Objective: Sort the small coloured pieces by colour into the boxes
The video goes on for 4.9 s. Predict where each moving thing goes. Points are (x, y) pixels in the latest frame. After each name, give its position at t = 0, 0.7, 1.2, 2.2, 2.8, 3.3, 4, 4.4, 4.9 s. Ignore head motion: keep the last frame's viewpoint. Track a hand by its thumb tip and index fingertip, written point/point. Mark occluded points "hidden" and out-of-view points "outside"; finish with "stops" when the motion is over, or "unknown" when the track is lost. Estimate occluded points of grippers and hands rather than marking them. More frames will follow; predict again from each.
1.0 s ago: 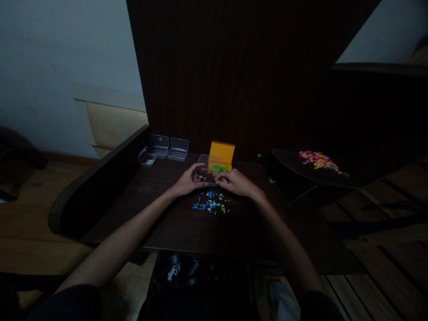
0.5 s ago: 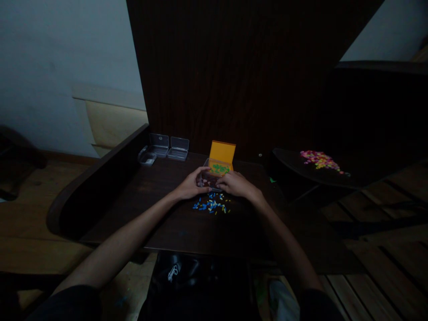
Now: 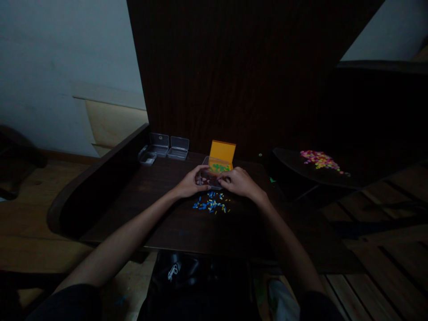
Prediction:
right hand: (222, 181)/(218, 181) (208, 196)/(202, 195) (205, 196)/(203, 196) (216, 180)/(213, 182) (221, 178)/(215, 177) (219, 180)/(211, 177) (208, 198)/(205, 198) (207, 202)/(205, 202) (211, 185)/(208, 184)

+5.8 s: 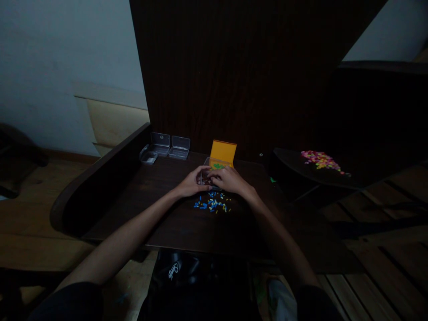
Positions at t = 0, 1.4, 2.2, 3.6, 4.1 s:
right hand: (212, 179)/(207, 179) (212, 197)/(207, 196) (208, 195)/(205, 193) (222, 181)/(215, 180) (213, 204)/(208, 203)

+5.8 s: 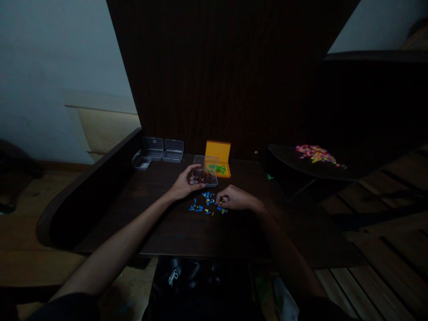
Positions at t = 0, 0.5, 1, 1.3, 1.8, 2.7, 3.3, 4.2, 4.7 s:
right hand: (221, 206)/(217, 207) (220, 206)/(216, 205) (218, 200)/(218, 199) (212, 184)/(212, 183) (204, 180)/(204, 180) (208, 199)/(205, 199) (207, 200)/(204, 203) (208, 176)/(205, 175) (208, 177)/(202, 174)

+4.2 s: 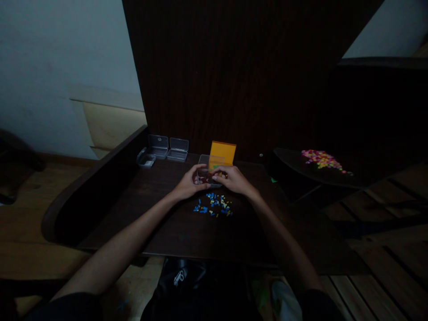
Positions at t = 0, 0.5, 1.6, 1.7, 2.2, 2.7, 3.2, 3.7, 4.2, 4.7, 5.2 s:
right hand: (214, 178)/(211, 176) (214, 178)/(208, 175) (218, 179)/(214, 180) (217, 179)/(213, 181) (217, 181)/(215, 181) (219, 179)/(216, 180) (211, 207)/(207, 208) (212, 208)/(209, 209) (212, 196)/(211, 195) (207, 185)/(205, 183) (207, 184)/(204, 183)

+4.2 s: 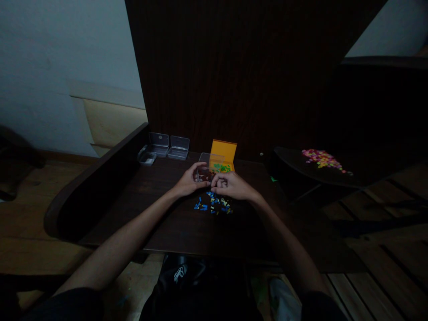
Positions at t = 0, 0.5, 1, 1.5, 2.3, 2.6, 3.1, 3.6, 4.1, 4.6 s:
right hand: (212, 194)/(212, 192) (208, 182)/(205, 181) (208, 182)/(204, 181) (208, 183)/(205, 181) (200, 214)/(197, 212) (199, 214)/(196, 212) (207, 179)/(206, 179) (206, 178)/(204, 176) (210, 174)/(207, 175) (203, 199)/(197, 201)

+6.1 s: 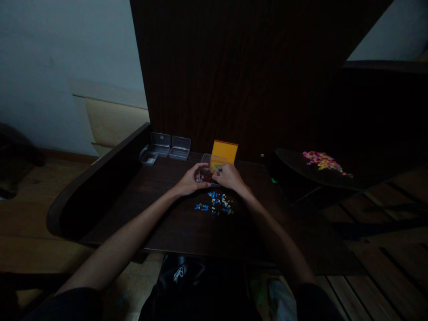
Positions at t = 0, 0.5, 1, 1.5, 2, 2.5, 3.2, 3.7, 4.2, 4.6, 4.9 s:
clear hinged box with dark red pieces: (208, 172) (209, 171) (200, 165) (197, 164) (198, 163) (201, 158) (202, 155) stops
small clear plastic box: (148, 157) (148, 157) (148, 157) (148, 157) (148, 157) (148, 157) (148, 157) (148, 157) (151, 156) (162, 162) (172, 166)
left hand: (211, 187)/(209, 166) (211, 186)/(209, 166) (201, 175)/(196, 162) (198, 174)/(195, 173) (199, 173)/(196, 170) (202, 169)/(199, 162) (198, 164)/(199, 163) (190, 159)/(189, 155) (159, 165)/(157, 161) (161, 169)/(164, 165) (171, 176)/(175, 173)
right hand: (214, 177)/(215, 178) (220, 172)/(220, 175) (236, 180)/(237, 185) (234, 183)/(235, 188) (233, 185)/(233, 188) (230, 187)/(230, 190) (228, 188)/(228, 191) (229, 188)/(229, 191) (233, 198)/(228, 197) (233, 204)/(227, 201) (232, 205)/(226, 201)

